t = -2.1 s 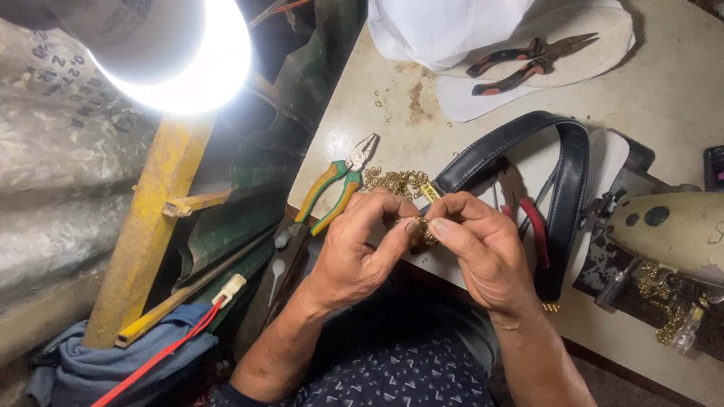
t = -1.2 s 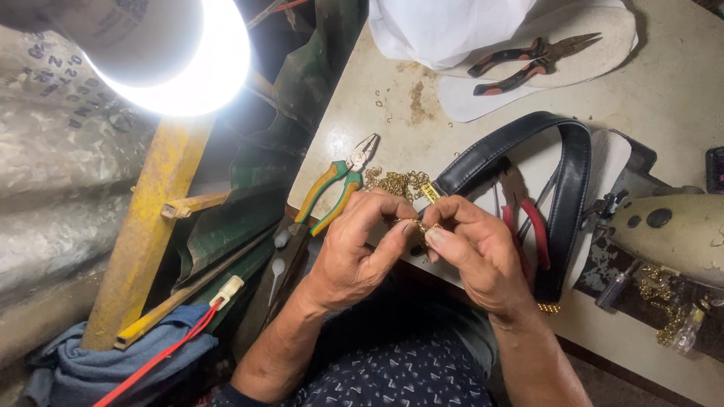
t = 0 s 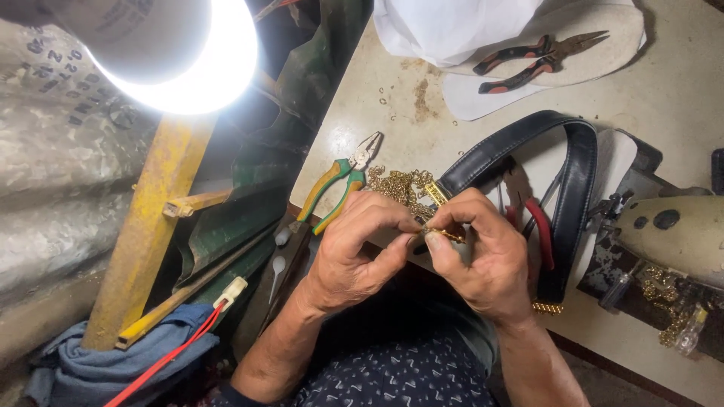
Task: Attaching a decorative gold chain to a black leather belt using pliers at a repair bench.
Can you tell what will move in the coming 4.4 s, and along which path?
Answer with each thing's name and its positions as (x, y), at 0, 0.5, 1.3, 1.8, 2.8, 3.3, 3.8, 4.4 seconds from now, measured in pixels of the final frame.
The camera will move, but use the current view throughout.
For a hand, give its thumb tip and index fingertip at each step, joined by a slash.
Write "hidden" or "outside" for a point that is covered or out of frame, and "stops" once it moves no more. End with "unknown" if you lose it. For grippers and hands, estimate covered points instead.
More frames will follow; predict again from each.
gold chain: (409, 198) (410, 199) (409, 196) (410, 196) (410, 196) (414, 197) (413, 197) (430, 199)
left hand: (416, 235)/(417, 231) (412, 235)/(409, 229) (421, 228)/(423, 225) (426, 228)/(423, 224) (419, 226)/(420, 220) (422, 224)/(424, 218) (427, 229)/(432, 222) (432, 219)/(430, 218)
right hand: (428, 232)/(431, 224) (424, 232)/(429, 227) (434, 230)/(436, 226) (432, 231)/(438, 227) (430, 232)/(438, 227) (434, 230)/(445, 228) (437, 228)/(444, 225) (453, 218)/(437, 216)

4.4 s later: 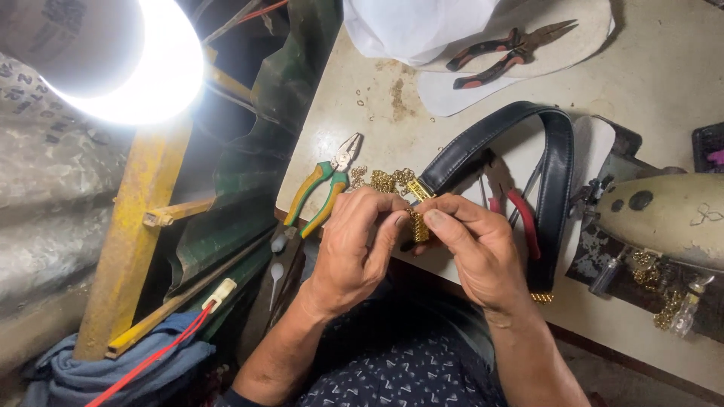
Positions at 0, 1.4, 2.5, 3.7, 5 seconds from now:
gold chain: (405, 194) (415, 220) (410, 219) (395, 199) (392, 188)
black leather belt: (534, 110) (534, 110) (534, 110) (550, 108) (529, 93)
left hand: (407, 214)/(405, 214) (386, 236)/(391, 231) (388, 237)/(392, 237) (380, 202)/(391, 200) (399, 217)/(404, 217)
right hand: (430, 212)/(415, 211) (538, 308)/(566, 307) (562, 307)/(562, 292) (437, 190)/(431, 184) (448, 203)/(446, 197)

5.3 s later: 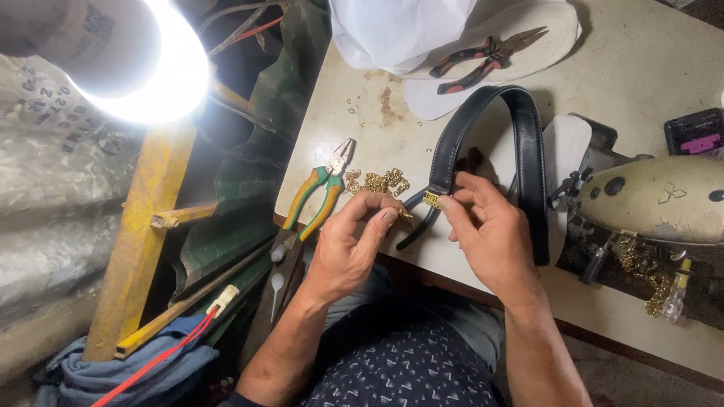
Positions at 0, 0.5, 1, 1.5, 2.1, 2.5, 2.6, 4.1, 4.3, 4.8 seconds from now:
green and yellow pliers: (326, 182) (326, 182) (326, 182) (326, 182) (326, 182) (326, 182) (326, 182) (324, 186) (332, 218) (348, 251)
left hand: (394, 210)/(397, 210) (397, 211)/(403, 211) (392, 212)/(398, 214) (400, 217)/(400, 212) (397, 217)/(398, 209) (397, 215)/(400, 209) (396, 214)/(400, 210) (337, 201)/(307, 181) (321, 229)/(340, 214) (362, 265)/(347, 274)
right hand: (446, 197)/(453, 180) (404, 222)/(405, 202) (415, 216)/(416, 209) (409, 218)/(411, 212) (407, 220)/(410, 216) (410, 224)/(410, 220) (410, 224)/(410, 218) (430, 223)/(431, 215) (430, 218)/(431, 211) (411, 220)/(410, 211)

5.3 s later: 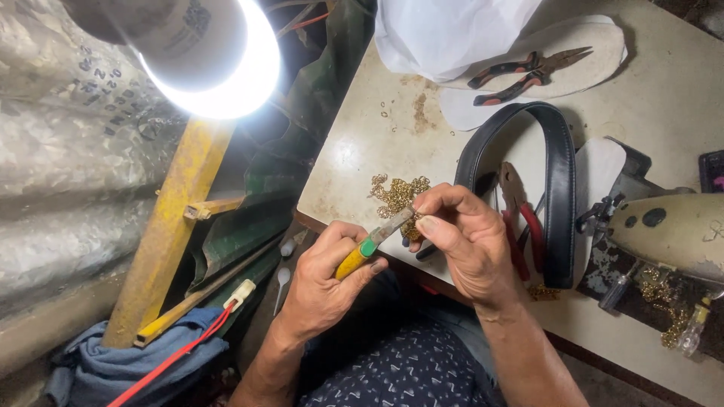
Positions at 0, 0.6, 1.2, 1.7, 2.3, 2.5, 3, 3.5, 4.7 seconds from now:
green and yellow pliers: (366, 249) (365, 242) (362, 235) (369, 239) (361, 239) (353, 241) (357, 240) (367, 243) (368, 248)
black and orange needle-nose pliers: (528, 72) (528, 72) (528, 72) (528, 72) (523, 80) (528, 85) (564, 135) (458, 272) (461, 273)
left hand: (383, 265)/(371, 265) (376, 253)/(357, 256) (376, 246)/(367, 249) (382, 252)/(374, 249) (373, 252)/(366, 254) (364, 253)/(358, 256) (369, 250)/(362, 248) (377, 257)/(366, 257) (373, 256)/(359, 260)
right hand: (423, 223)/(422, 214) (422, 218)/(420, 210) (535, 221)/(534, 207) (527, 144)/(540, 142) (549, 50)/(549, 88) (568, 50)/(542, 72) (611, 119)/(571, 113) (450, 288)/(443, 231) (475, 295)/(448, 255)

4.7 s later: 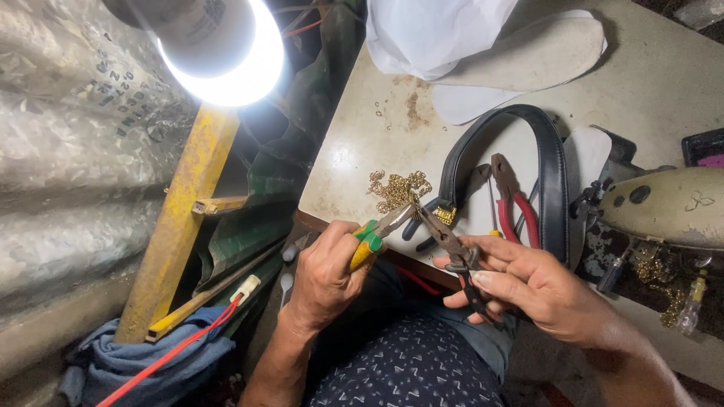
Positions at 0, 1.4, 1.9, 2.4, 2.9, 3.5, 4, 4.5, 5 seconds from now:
green and yellow pliers: (369, 237) (371, 244) (370, 243) (373, 239) (364, 233) (369, 232) (363, 230) (357, 227) (359, 224)
black and orange needle-nose pliers: (459, 258) (478, 256) (478, 252) (476, 250) (544, 207) (493, 201) stops
red-handled pliers: (511, 199) (511, 199) (511, 199) (511, 199) (511, 199) (534, 207) (562, 211) (683, 375) outside
left hand: (374, 246)/(360, 251) (374, 252)/(349, 257) (368, 249)/(354, 260) (370, 246)/(360, 259) (366, 241)/(360, 249) (371, 245)/(364, 251) (373, 240)/(368, 243) (371, 236)/(363, 241) (368, 233)/(356, 249)
right hand: (474, 277)/(447, 243) (476, 282)/(464, 259) (474, 280)/(466, 245) (473, 272)/(461, 243) (548, 220)/(552, 192) (535, 219)/(533, 202) (555, 223)/(567, 222) (673, 377)/(673, 372) outside

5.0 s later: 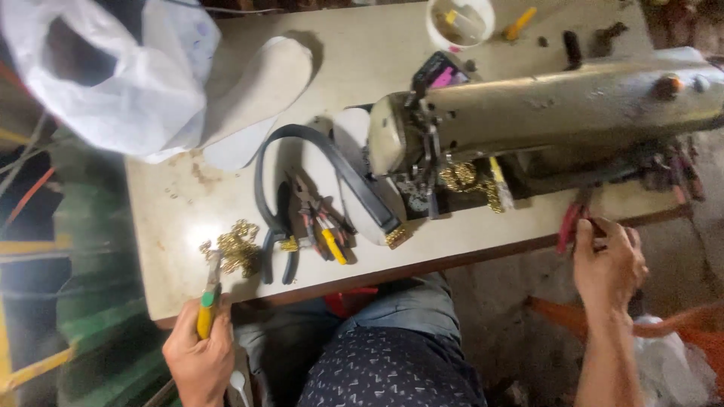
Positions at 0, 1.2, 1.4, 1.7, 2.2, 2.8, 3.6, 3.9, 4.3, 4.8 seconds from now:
gold chain: (236, 249) (195, 261) (198, 259) (204, 256) (197, 259) (208, 254) (226, 263) (274, 264) (295, 283) (251, 269)
black leather belt: (303, 132) (303, 132) (303, 132) (303, 132) (303, 132) (303, 132) (303, 132) (303, 132) (303, 132) (279, 167)
green and yellow pliers: (208, 300) (210, 290) (197, 292) (182, 276) stops
left hand: (222, 302)/(220, 322) (206, 304)/(201, 315) (194, 300)/(189, 311) (179, 287)/(172, 298) (189, 276)/(185, 264) (211, 267)/(215, 266) (199, 260)/(197, 258) (222, 250)/(218, 246) (275, 248)/(284, 241) (212, 235)/(222, 228)
right hand: (586, 225)/(593, 223) (200, 249)/(198, 244) (217, 238)/(214, 240) (223, 232)/(219, 234) (215, 257)/(212, 258) (234, 257)/(236, 264) (274, 249)/(264, 250) (336, 262)/(326, 264) (331, 280)/(322, 286) (289, 249)/(283, 260)

